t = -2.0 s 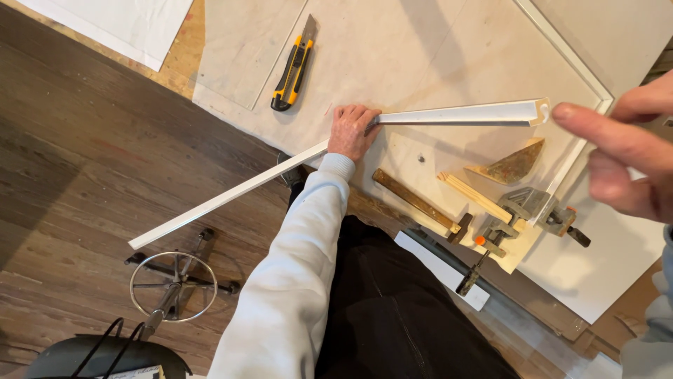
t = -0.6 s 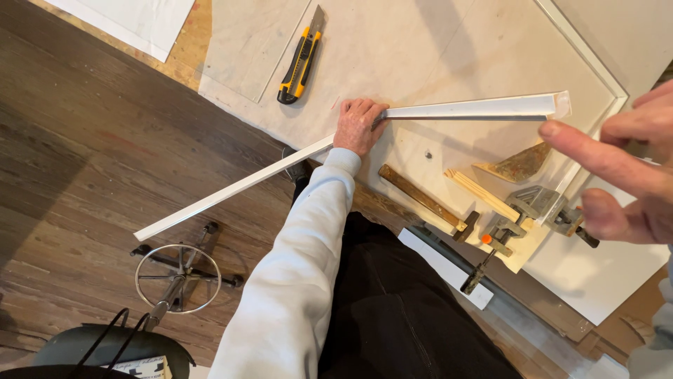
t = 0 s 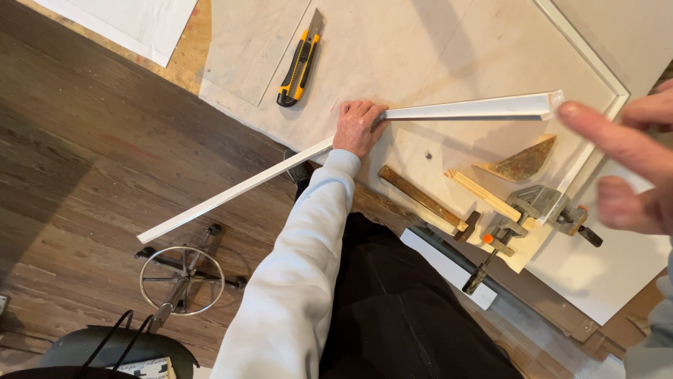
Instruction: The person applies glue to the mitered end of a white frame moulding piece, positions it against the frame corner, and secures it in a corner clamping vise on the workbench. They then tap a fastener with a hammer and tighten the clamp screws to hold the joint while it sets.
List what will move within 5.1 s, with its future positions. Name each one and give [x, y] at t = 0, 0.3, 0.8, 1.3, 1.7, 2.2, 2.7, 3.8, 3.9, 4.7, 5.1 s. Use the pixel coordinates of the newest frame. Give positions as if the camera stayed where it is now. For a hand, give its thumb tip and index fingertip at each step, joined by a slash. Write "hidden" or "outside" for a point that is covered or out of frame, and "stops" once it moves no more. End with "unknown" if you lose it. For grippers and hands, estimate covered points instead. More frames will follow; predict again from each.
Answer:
white L-shaped frame moulding: [305, 155] [304, 155] [303, 154] [303, 155] [301, 157] [300, 154] [298, 152] [291, 172] [293, 173] [366, 79] [367, 78]
left hand: [386, 123]/[385, 110] [385, 122]/[385, 109] [383, 124]/[385, 110] [382, 125]/[385, 110] [382, 124]/[383, 110] [382, 122]/[382, 109] [380, 122]/[379, 109] [378, 128]/[379, 112] [380, 130]/[382, 114] [383, 130]/[386, 115] [371, 124]/[374, 107]
right hand: [598, 192]/[567, 135] [611, 168]/[575, 114] [616, 165]/[576, 98] [602, 177]/[563, 116] [605, 186]/[565, 121] [598, 191]/[576, 118] [603, 186]/[571, 119] [364, 216]/[373, 197] [364, 213]/[373, 191] [379, 217]/[391, 199] [368, 202]/[371, 190]

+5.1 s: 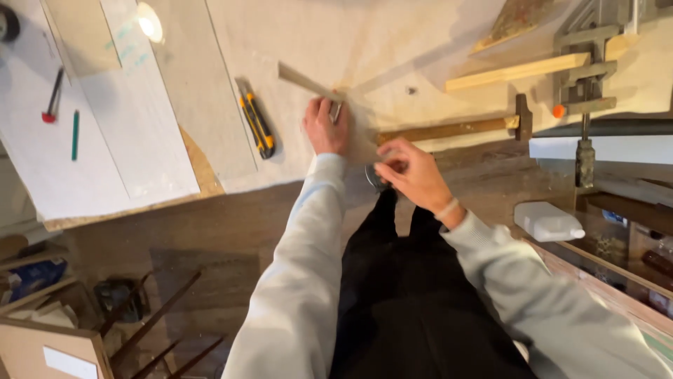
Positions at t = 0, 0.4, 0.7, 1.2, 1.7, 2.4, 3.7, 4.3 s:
white L-shaped frame moulding: [307, 83] [284, 132] [75, 141] [135, 54] [354, 40] [377, 113] [373, 119] [319, 114]
rusty triangular plate: [517, 19] [517, 19] [517, 19] [517, 19] [517, 19] [517, 19] [517, 19] outside
left hand: [345, 108]/[335, 95] [308, 119]/[297, 106] [134, 46]/[121, 35] outside outside [304, 102]/[304, 111] [301, 96]/[293, 101] [497, 1]/outside
right hand: [376, 179]/[378, 164] [316, 248]/[311, 225] [241, 262]/[229, 230] [203, 169]/[211, 103] [494, 90]/[493, 40] [550, 53]/[526, 23] [525, 60]/[520, 43] outside

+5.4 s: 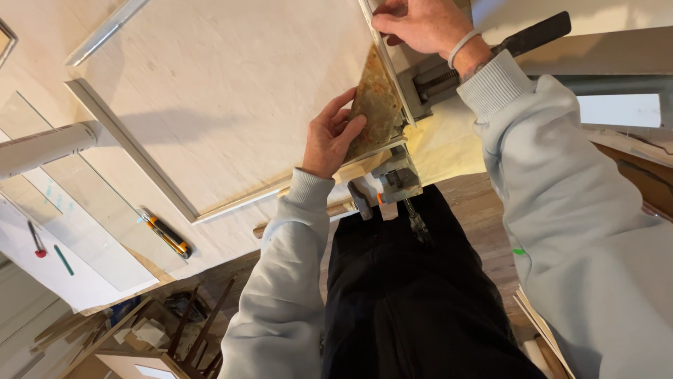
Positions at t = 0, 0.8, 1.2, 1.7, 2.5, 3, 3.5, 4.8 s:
white L-shaped frame moulding: [258, 196] [258, 196] [258, 196] [258, 196] [260, 210] stops
second white L-shaped frame moulding: [381, 47] [379, 48] [399, 95] stops
rusty triangular plate: [376, 103] [374, 102] [369, 103] [386, 111] [386, 111] [384, 116] [386, 118] [378, 109]
pale wooden strip: [352, 171] [352, 171] [352, 171] [368, 161] [379, 165] [372, 172] [372, 174] [365, 165]
metal corner clamp vise with screw handles: [410, 126] [410, 126] [410, 126] [410, 126] [426, 129] [421, 133] [422, 135] [416, 126]
left hand: [361, 119]/[357, 89] [362, 123]/[359, 93] [356, 123]/[352, 96] [323, 193]/[322, 174] [383, 188]/[398, 169] [393, 182]/[405, 170] [392, 183]/[405, 172] [388, 175]/[398, 164]
right hand: [374, 20]/[378, 18] [383, 22]/[410, 29] [397, 60]/[400, 31] [457, 169]/[462, 151] [419, 245]/[439, 223] [419, 248]/[433, 232] [430, 249]/[429, 230] [434, 234]/[417, 238]

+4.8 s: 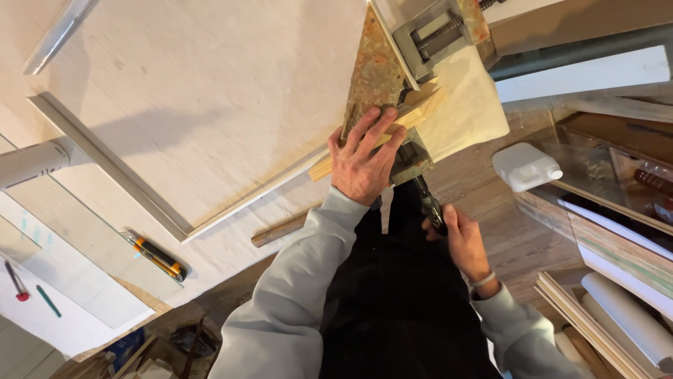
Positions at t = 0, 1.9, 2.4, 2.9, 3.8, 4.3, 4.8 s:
rusty triangular plate: [374, 74] [387, 86] [388, 84] [384, 84] [379, 83] [383, 86] [380, 91]
pale wooden strip: [366, 144] [377, 160] stops
metal corner clamp vise with screw handles: [416, 95] [429, 84] stops
left hand: [393, 144]/[402, 131] [422, 156]/[422, 121] [422, 153]/[424, 126] [418, 153]/[419, 123] stops

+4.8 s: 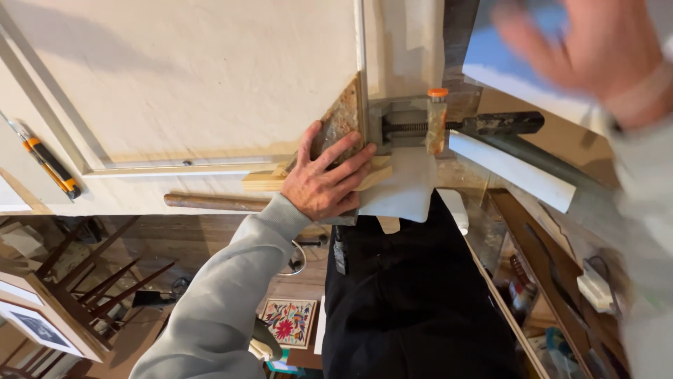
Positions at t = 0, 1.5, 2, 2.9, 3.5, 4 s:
rusty triangular plate: [343, 118] [334, 106] [349, 109] [343, 115] [356, 114] [360, 120]
pale wooden strip: [316, 176] [309, 171] [315, 173] [308, 181] [370, 180] [368, 186]
metal corner clamp vise with screw handles: [383, 137] [377, 129] [390, 128] [387, 126] [381, 152] [377, 163]
left hand: [354, 191]/[368, 163] [352, 186]/[361, 159] [353, 188]/[359, 163] [351, 190]/[355, 168] [359, 200]/[369, 172] [369, 200]/[379, 171]
right hand: [512, 65]/[522, 21] [513, 99]/[511, 102] [474, 122]/[482, 114] [471, 125]/[489, 120] [395, 243]/[367, 252] [371, 245]/[353, 263]

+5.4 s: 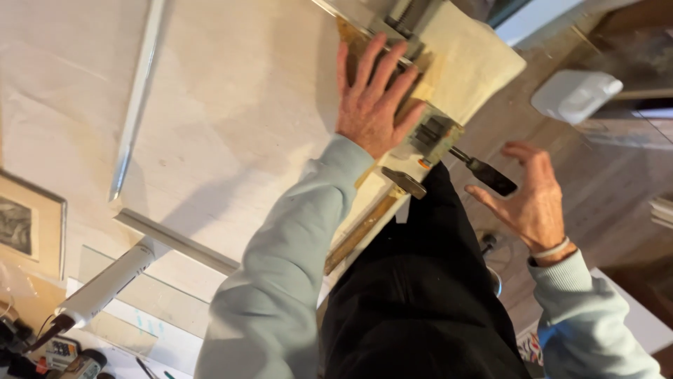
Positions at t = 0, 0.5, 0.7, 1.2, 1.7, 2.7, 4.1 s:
rusty triangular plate: [360, 55] [374, 79] stops
pale wooden strip: [397, 128] [394, 134] [391, 133] [384, 142] [380, 147] [379, 152] [381, 153]
left hand: [422, 102]/[409, 70] [362, 144]/[346, 113] [344, 180]/[343, 164] [340, 181]/[346, 164] [342, 179]/[347, 164] stops
right hand: [470, 183]/[506, 149] [407, 151]/[435, 77] [405, 152]/[431, 79] [408, 144]/[418, 97] [408, 147]/[412, 107] [404, 155]/[411, 113] [408, 157]/[414, 113]

